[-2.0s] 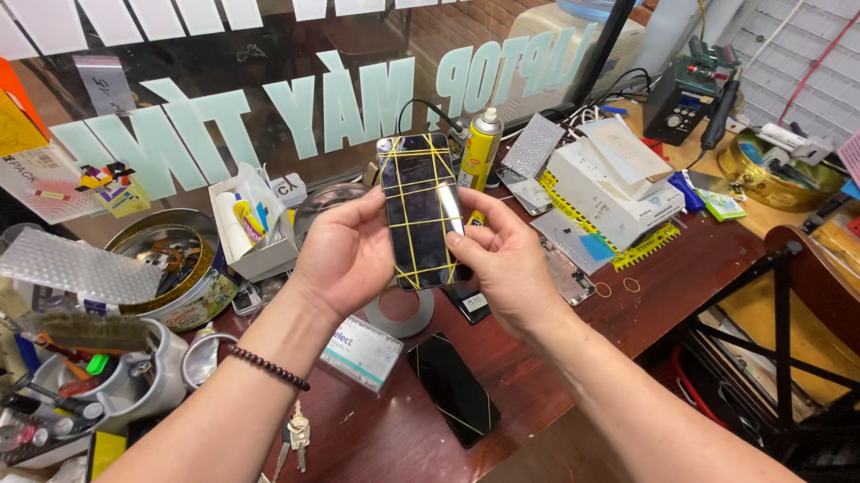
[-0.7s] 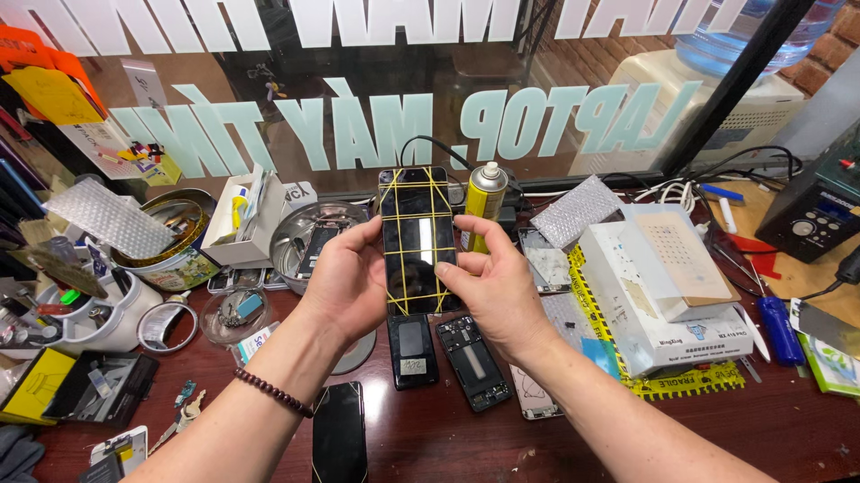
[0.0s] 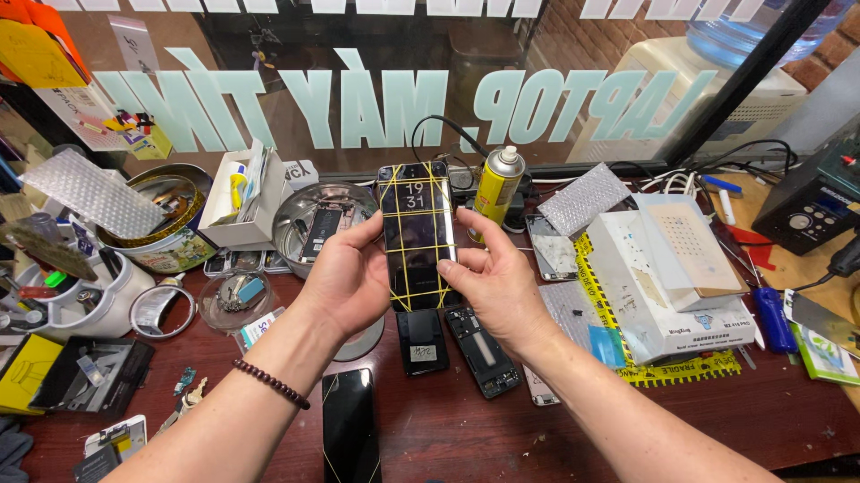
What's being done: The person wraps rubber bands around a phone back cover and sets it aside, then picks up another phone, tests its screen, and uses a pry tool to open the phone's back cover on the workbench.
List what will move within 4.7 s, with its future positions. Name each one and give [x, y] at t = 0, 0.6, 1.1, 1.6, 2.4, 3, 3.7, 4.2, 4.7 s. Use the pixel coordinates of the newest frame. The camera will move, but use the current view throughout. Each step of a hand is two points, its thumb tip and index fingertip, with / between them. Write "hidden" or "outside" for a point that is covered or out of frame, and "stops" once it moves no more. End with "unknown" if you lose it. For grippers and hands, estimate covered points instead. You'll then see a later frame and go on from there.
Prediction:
purple phone wrapped in yellow rubber bands: [418, 235] [412, 240] [412, 241] [418, 249] [338, 213] [330, 234] [347, 232] [409, 241] [439, 264]
left hand: [381, 209]/[413, 209] [375, 213]/[408, 214] [389, 235]/[408, 226] [401, 269]/[406, 257] [358, 223]/[360, 217] [304, 200]/[350, 213] [343, 207]/[380, 221] [396, 225]/[427, 239] [415, 231]/[467, 256]
right hand: [444, 264]/[455, 213] [435, 268]/[439, 222] [445, 260]/[435, 258] [446, 274]/[439, 292] [357, 274]/[376, 262] [358, 266]/[356, 244] [378, 258]/[386, 251] [412, 273]/[428, 276] [489, 245]/[487, 237]

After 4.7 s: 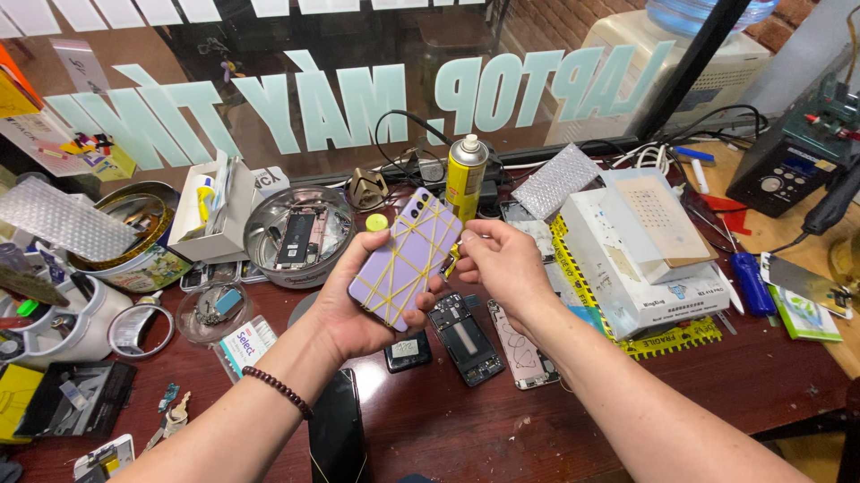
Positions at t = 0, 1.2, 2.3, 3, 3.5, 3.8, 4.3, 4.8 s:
purple phone wrapped in yellow rubber bands: [406, 259] [411, 245] [265, 335] [247, 358] stops
thin yellow rubber band: [460, 236] hidden hidden [425, 276] [426, 273] [396, 272] [365, 284] [332, 296]
left hand: [383, 229]/[439, 249] [427, 262]/[416, 232] [299, 363]/[250, 344] [342, 296]/[329, 288] [418, 265]/[415, 265] [400, 277]/[397, 273] [380, 281]/[381, 283] [321, 293]/[326, 293]
right hand: [462, 236]/[461, 228] [463, 194]/[448, 189] [411, 289]/[410, 291] [428, 256]/[420, 272] [427, 247]/[405, 270] [396, 261]/[376, 283] [385, 261]/[369, 286] [328, 270]/[315, 298]

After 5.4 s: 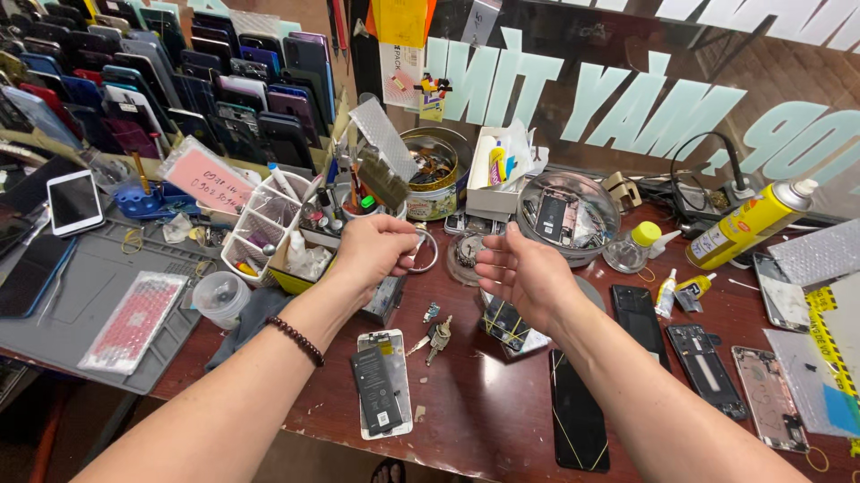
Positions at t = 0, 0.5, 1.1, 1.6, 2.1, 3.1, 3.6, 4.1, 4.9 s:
blue Realme phone: [34, 274] [34, 274] [34, 274] [65, 270] [54, 264] [335, 183] [325, 186] [399, 176] outside
small blue circuit board: [431, 313] [431, 313] [431, 313] [431, 313] [431, 313] [431, 313] [454, 281] [476, 249] [848, 346]
left hand: [416, 239]/[415, 233] [404, 239]/[403, 236] [283, 227]/[286, 227] [122, 289]/[75, 285] [78, 274]/[70, 279] [345, 155]/[394, 192] [358, 183]/[383, 208] [406, 161]/[470, 194] [742, 228]/[793, 275]
right hand: [515, 224]/[487, 243] [468, 207]/[445, 225] [313, 204]/[302, 217] [248, 209]/[241, 224] [258, 209]/[251, 220] [463, 241]/[463, 240] [464, 327]/[464, 317] [488, 277]/[484, 272] [774, 330]/[765, 317]

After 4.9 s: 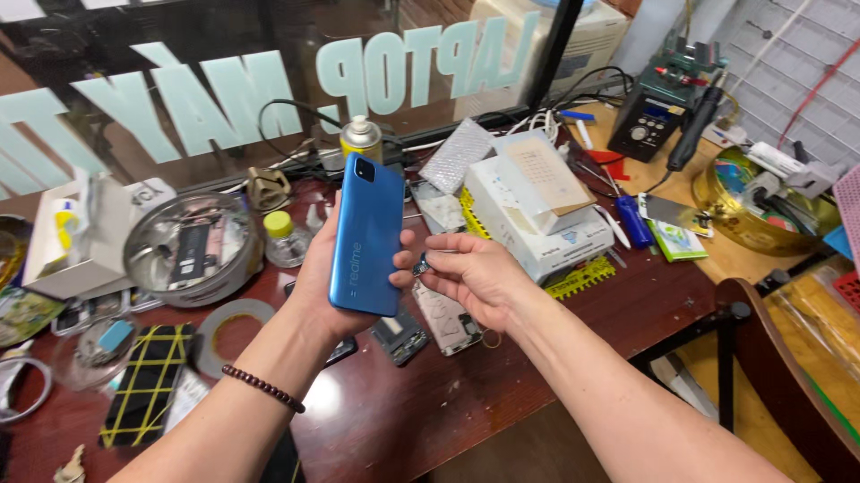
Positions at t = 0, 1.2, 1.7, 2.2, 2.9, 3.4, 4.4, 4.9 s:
blue Realme phone: [367, 235] [522, 162] [500, 170] [537, 153] [573, 132] [572, 139] [561, 132] [533, 174]
small blue circuit board: [422, 266] hidden hidden hidden hidden hidden hidden [569, 193]
left hand: [338, 188]/[392, 211] [452, 184]/[462, 190] [434, 199]/[429, 195] [470, 192]/[464, 178] [493, 192]/[488, 168] [489, 180]/[475, 164] [500, 156]/[496, 151] [491, 196]/[445, 178]
right hand: [435, 252]/[429, 243] [522, 213]/[520, 213] [498, 208]/[501, 194] [498, 201]/[503, 190] [512, 194]/[506, 173] [520, 153]/[510, 145] [537, 171]/[532, 178] [555, 184]/[551, 187]

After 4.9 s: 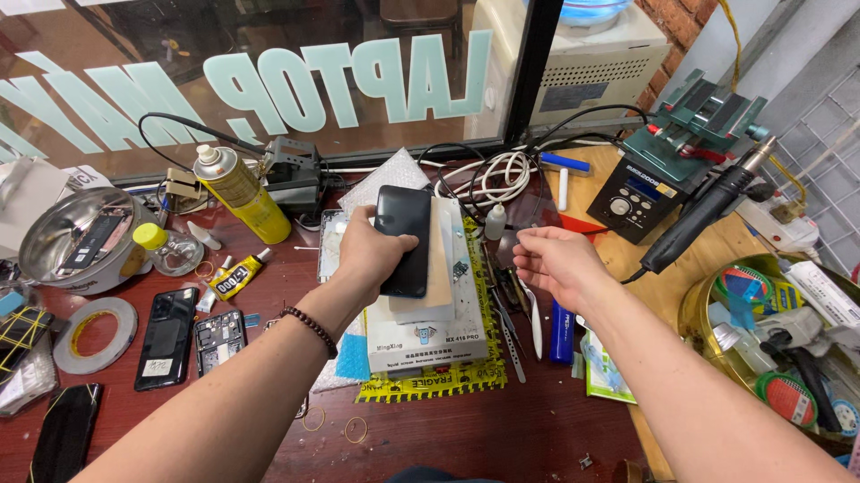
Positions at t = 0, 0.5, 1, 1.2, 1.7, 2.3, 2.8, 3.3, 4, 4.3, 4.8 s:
blue Realme phone: [403, 241] [400, 243] [402, 249] [404, 249] [407, 250] [408, 254] [409, 256] [408, 255] [410, 249] [399, 226] [400, 208]
left hand: [415, 240]/[379, 208] [415, 245]/[376, 212] [417, 251]/[376, 228] [417, 252]/[376, 231] [421, 252]/[381, 235] [421, 257]/[379, 235] [423, 258]/[381, 235] [422, 257]/[380, 235] [420, 251]/[388, 230] [388, 217]/[400, 220] [388, 175]/[391, 220]
right hand: [525, 236]/[523, 238] [527, 240]/[523, 242] [534, 318]/[526, 307] [537, 316]/[516, 296] [536, 316]/[537, 297] [534, 301]/[534, 299] [533, 303]/[530, 296] [519, 279]/[526, 274] [521, 312]/[518, 306] [497, 235]/[495, 236] [419, 230]/[407, 235]

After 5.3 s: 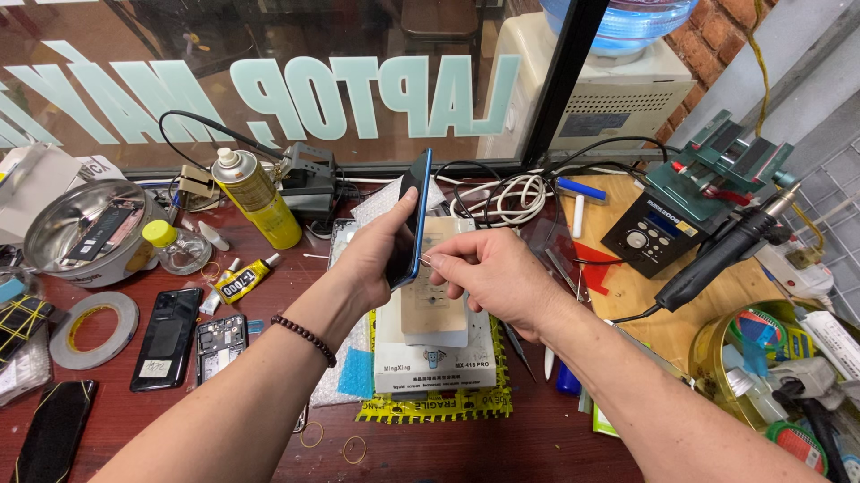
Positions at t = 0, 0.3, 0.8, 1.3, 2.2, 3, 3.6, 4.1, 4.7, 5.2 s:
blue Realme phone: [410, 220] [412, 220] [413, 222] [408, 229] [409, 236] [412, 235] [422, 244] [419, 241] [411, 237] [412, 239]
thin metal pry blade: [426, 262] [431, 263] [433, 265] [436, 272] [441, 276] [442, 273] [450, 275] [456, 267] [444, 264] [442, 276]
left hand: [410, 189]/[398, 234] [416, 193]/[424, 219] [418, 196]/[422, 217] [421, 208]/[411, 223] [421, 214]/[413, 227] [425, 214]/[415, 227] [440, 227]/[414, 230] [437, 221]/[420, 228] [422, 215]/[414, 232] [422, 215]/[414, 232]
right hand: [434, 262]/[425, 269] [438, 264]/[428, 269] [438, 266]/[431, 272] [439, 273]/[438, 268] [450, 279]/[439, 278] [447, 276]/[449, 274] [451, 285]/[455, 273] [453, 280]/[446, 265] [452, 272]/[442, 276] [451, 277]/[438, 286]

